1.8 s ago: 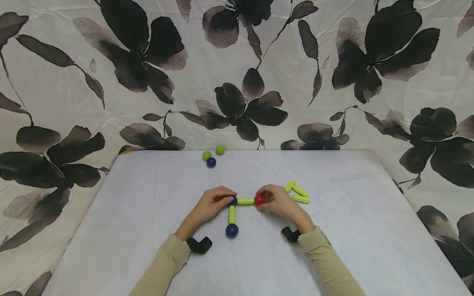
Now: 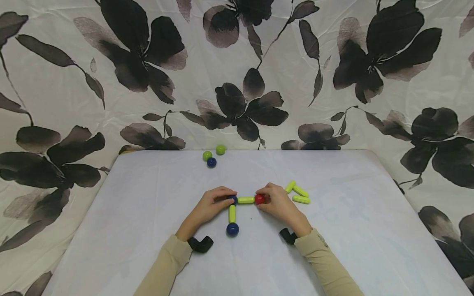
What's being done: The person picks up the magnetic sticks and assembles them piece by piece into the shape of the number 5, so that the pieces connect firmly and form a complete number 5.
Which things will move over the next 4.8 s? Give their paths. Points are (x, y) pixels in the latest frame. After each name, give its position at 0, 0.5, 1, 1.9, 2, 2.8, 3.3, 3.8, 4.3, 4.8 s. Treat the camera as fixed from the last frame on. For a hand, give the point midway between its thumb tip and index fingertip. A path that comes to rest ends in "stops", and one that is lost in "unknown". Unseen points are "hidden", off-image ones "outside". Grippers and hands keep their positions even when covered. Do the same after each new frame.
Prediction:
lime magnetic stick: (290, 187) (290, 187) (290, 187) (290, 187) (290, 187) (290, 187) (289, 188) (285, 183) (275, 175) (265, 194)
right hand: (250, 199) (250, 199) (248, 196) (218, 158) (214, 156) (259, 165) (280, 186) (277, 183) (265, 177) (254, 195)

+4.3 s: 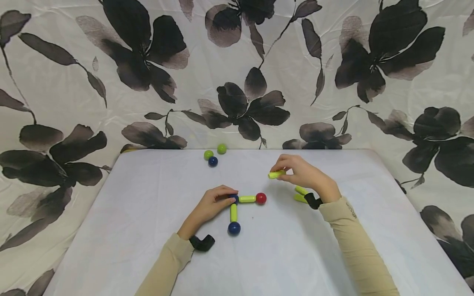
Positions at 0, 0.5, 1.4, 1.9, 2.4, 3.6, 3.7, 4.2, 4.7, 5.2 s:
lime magnetic stick: (277, 174) (267, 193) (254, 224) (251, 227) stops
right hand: (267, 177) (256, 195) (243, 225) (240, 227) (240, 227) (233, 183) (232, 175) (216, 159) (208, 161) (204, 164)

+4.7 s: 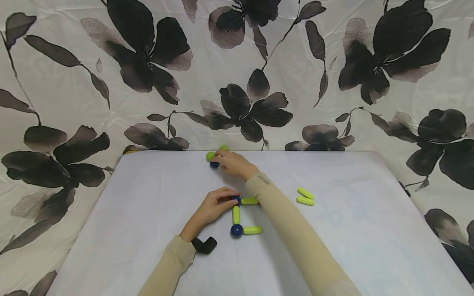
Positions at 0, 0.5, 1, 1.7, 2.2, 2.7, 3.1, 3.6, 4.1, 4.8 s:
dark blue magnetic ball: (215, 164) (214, 164) (217, 169) (228, 164) (242, 158) (257, 168) (266, 190) (270, 213) (271, 223) (269, 226)
left hand: (232, 197) (231, 197) (232, 197) (232, 197) (233, 197) (233, 196) (232, 195) (239, 201) (247, 229) (246, 230)
right hand: (210, 163) (206, 165) (208, 169) (219, 165) (232, 159) (248, 170) (257, 191) (260, 214) (262, 221) (261, 226)

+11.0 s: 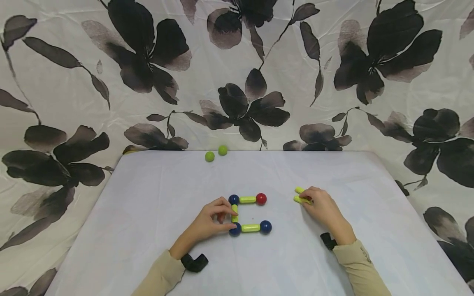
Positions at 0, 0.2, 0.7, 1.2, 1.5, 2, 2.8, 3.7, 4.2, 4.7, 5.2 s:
lime magnetic stick: (301, 200) (301, 201) (296, 205) (289, 203) (280, 218) (271, 243) (275, 248) (272, 244) (273, 248) stops
left hand: (229, 220) (231, 226) (232, 229) (232, 228) (233, 227) (234, 228) (240, 236) stops
right hand: (293, 200) (293, 200) (289, 204) (280, 202) (271, 214) (263, 235) (267, 241) (263, 239) (261, 226) (256, 194) (238, 156)

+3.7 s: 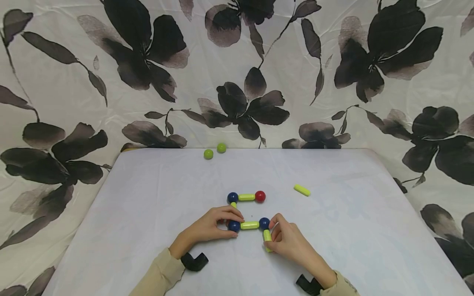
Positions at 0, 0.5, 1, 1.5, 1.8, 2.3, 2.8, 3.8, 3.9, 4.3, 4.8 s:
green magnetic ball: (221, 148) (221, 148) (221, 148) (221, 148) (221, 148) (221, 148) (221, 149) (227, 153) (229, 152) (240, 148) (266, 168)
right hand: (259, 235) (258, 222) (253, 191) (236, 153) (222, 147) (218, 151) (216, 152) (219, 155) (221, 154) (231, 150) (255, 168)

